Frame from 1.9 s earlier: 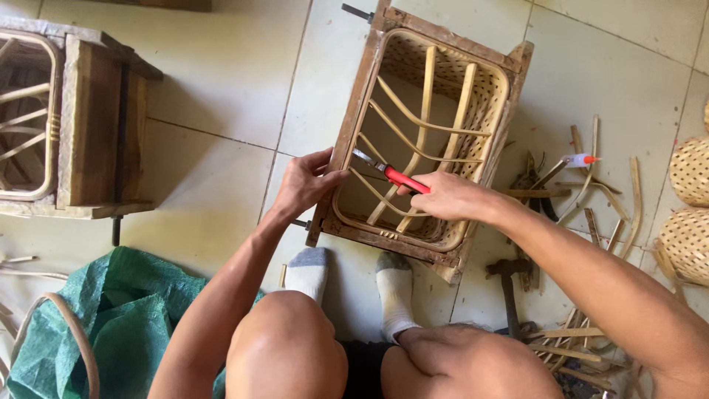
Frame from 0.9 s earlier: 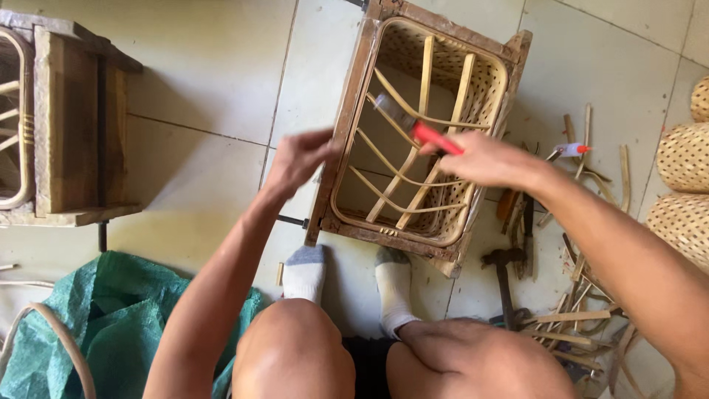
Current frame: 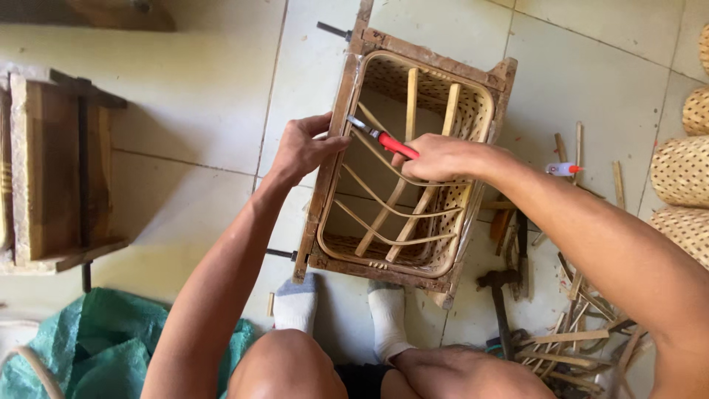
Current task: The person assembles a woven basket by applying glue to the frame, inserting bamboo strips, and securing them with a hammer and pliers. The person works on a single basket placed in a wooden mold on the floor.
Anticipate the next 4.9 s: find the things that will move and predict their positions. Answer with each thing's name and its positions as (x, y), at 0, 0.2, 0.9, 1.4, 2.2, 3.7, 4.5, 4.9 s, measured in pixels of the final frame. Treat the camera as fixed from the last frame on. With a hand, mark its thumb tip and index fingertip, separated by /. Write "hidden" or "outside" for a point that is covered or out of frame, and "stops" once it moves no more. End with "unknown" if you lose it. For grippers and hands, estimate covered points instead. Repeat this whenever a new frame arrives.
wooden mold with woven basket: (405, 165) (405, 165) (405, 165) (405, 165) (405, 165) (403, 181) (398, 152) (386, 181)
red-handled pliers: (387, 140) (385, 139) (396, 102) (395, 97) (404, 223) (462, 304) (524, 154) (425, 195)
left hand: (345, 140)/(336, 113) (346, 139)/(334, 115) (356, 92)/(352, 75) (356, 90)/(351, 74) (317, 233)/(314, 202) (360, 87)/(371, 39) (299, 129)/(276, 130) (256, 223)/(255, 208)
right hand: (413, 174)/(397, 165) (410, 165)/(415, 172) (423, 136)/(407, 126) (418, 131)/(410, 134) (426, 248)/(405, 234) (438, 319)/(456, 306) (520, 184)/(534, 176) (434, 225)/(417, 205)

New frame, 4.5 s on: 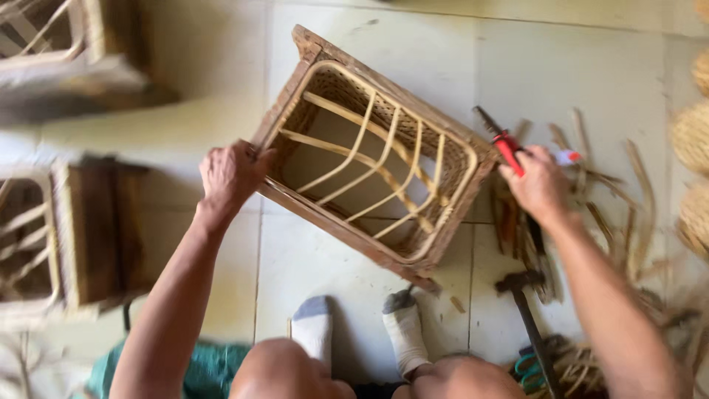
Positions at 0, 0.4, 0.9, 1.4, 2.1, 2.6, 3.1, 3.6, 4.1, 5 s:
wooden mold with woven basket: (368, 161) (351, 189) (341, 201) stops
red-handled pliers: (502, 141) (392, 197) (301, 243) (451, 206) (502, 320) (459, 314) stops
dark hammer: (530, 321) (530, 321) (530, 321) (530, 321) (530, 321) (530, 321) (522, 276) (486, 198) (395, 140) (250, 169)
left hand: (271, 156)/(253, 161) (241, 246)/(244, 233) (249, 260)/(240, 243) (257, 193)/(240, 164) (282, 234)/(278, 214) (312, 299)/(308, 269) (308, 297)/(307, 269) (277, 264)/(270, 239) (244, 205)/(236, 180) (218, 232)/(237, 224)
right hand: (501, 171)/(515, 160) (399, 224)/(384, 208) (317, 272)/(310, 260) (447, 214)/(433, 218) (488, 306)/(493, 313) (503, 310)/(525, 305) (517, 270)/(509, 261) (470, 182)/(462, 183) (389, 138)/(388, 137) (245, 175)/(248, 173)

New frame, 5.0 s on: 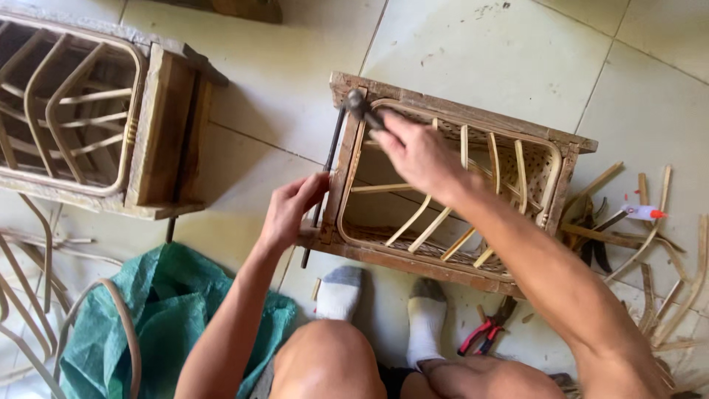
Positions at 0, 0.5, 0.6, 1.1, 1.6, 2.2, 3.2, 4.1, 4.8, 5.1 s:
dark hammer: (388, 133) (482, 280) (549, 321) (552, 349) (526, 342) stops
small glue bottle with red nozzle: (642, 212) (642, 212) (642, 212) (642, 212) (647, 216) (497, 167) (425, 103) (461, 117) (451, 113) (500, 128)
left hand: (321, 181)/(332, 179) (368, 261)/(365, 228) (372, 268)/(373, 229) (372, 265)/(372, 237) (363, 270)/(370, 238) (363, 147)/(339, 117) (362, 126)/(336, 98) stops
right hand: (382, 138)/(377, 136) (476, 291)/(482, 269) (533, 314)/(542, 302) (538, 338)/(544, 339) (625, 201)/(638, 212) (483, 185)/(497, 160) (431, 121)/(436, 99) (462, 133)/(470, 112) (456, 128)/(462, 107) (495, 146)/(508, 122)

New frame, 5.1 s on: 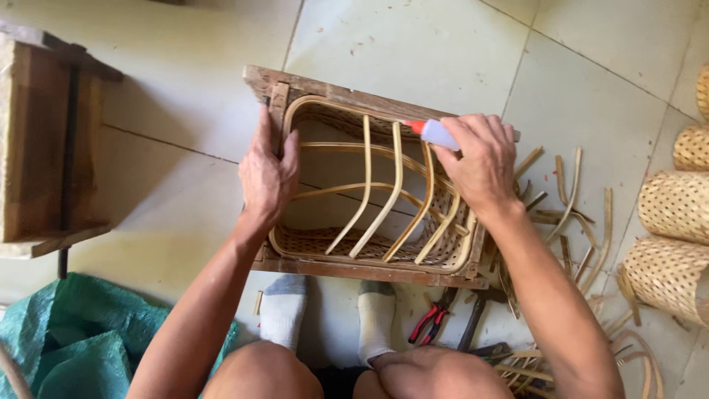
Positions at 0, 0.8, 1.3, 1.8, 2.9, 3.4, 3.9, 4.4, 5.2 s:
small glue bottle with red nozzle: (436, 133) (459, 136) (453, 136) (496, 148) (523, 164) (486, 215) (485, 220) (479, 239) (473, 256)
left hand: (294, 134)/(261, 103) (289, 134)/(255, 103) (289, 134)/(253, 105) (288, 135)/(254, 104) (286, 136)/(255, 108) (283, 198)/(279, 184) (315, 277)/(309, 250) (312, 277)/(317, 257) (313, 276)/(319, 256)
right hand: (433, 147)/(444, 123) (457, 146)/(467, 126) (455, 142)/(463, 127) (491, 156)/(502, 140) (514, 176)/(530, 162) (486, 217)/(479, 223) (484, 224)/(479, 229) (479, 238)/(474, 245) (471, 255)/(468, 263)

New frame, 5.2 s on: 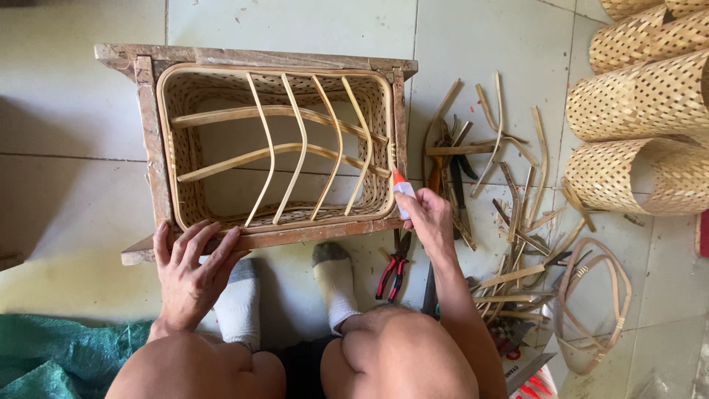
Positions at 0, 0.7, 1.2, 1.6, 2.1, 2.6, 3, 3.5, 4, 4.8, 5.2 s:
small glue bottle with red nozzle: (404, 196) (411, 231) (415, 231) (239, 200) (162, 196) (158, 203) (170, 157) (156, 166) (166, 119) (160, 82) (148, 73)
left hand: (241, 251)/(237, 228) (241, 249)/(236, 228) (220, 252)/(196, 229) (183, 250)/(119, 246) (183, 251)/(115, 253) (187, 249)/(119, 254) (186, 250)/(119, 255) (186, 249)/(119, 252) (187, 247)/(120, 250) stops
right hand: (402, 195)/(404, 205) (406, 232)/(410, 237) (405, 237)/(409, 231) (260, 204)/(234, 181) (176, 182)/(148, 180) (167, 190)/(145, 183) (176, 139)/(158, 141) (156, 148)/(144, 146) (165, 97)/(153, 100) (163, 64)/(149, 62) (149, 53)/(135, 52)

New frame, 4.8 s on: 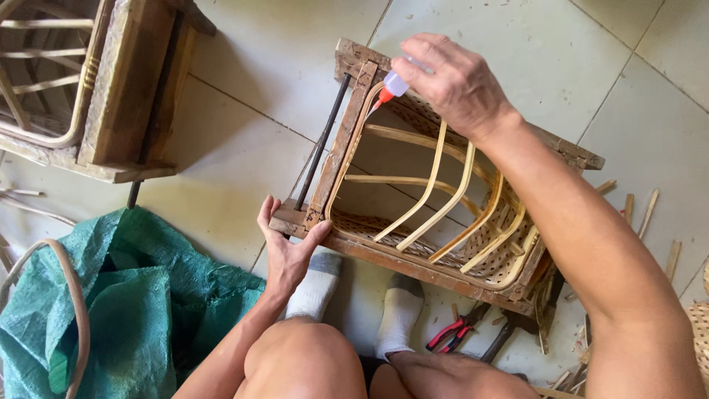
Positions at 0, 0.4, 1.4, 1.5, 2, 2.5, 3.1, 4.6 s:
wooden mold with woven basket: (443, 184) (443, 184) (443, 184) (443, 184) (443, 184) (441, 131) (464, 132) (464, 132)
small glue bottle with red nozzle: (395, 84) (393, 73) (455, 110) (457, 109) (548, 108) (595, 138) (501, 228) (390, 146)
left hand: (326, 227)/(268, 196) (326, 225)/(269, 196) (326, 222)/(271, 194) (327, 223)/(271, 194) (306, 243)/(300, 228) (322, 109)/(337, 106) (335, 183)/(338, 164) (353, 199)/(340, 172)
right hand: (408, 71)/(400, 65) (404, 58)/(397, 53) (457, 123)/(467, 100) (458, 124)/(467, 101) (533, 123)/(554, 107) (577, 149)/(592, 147) (491, 245)/(507, 218) (402, 131)/(397, 127)

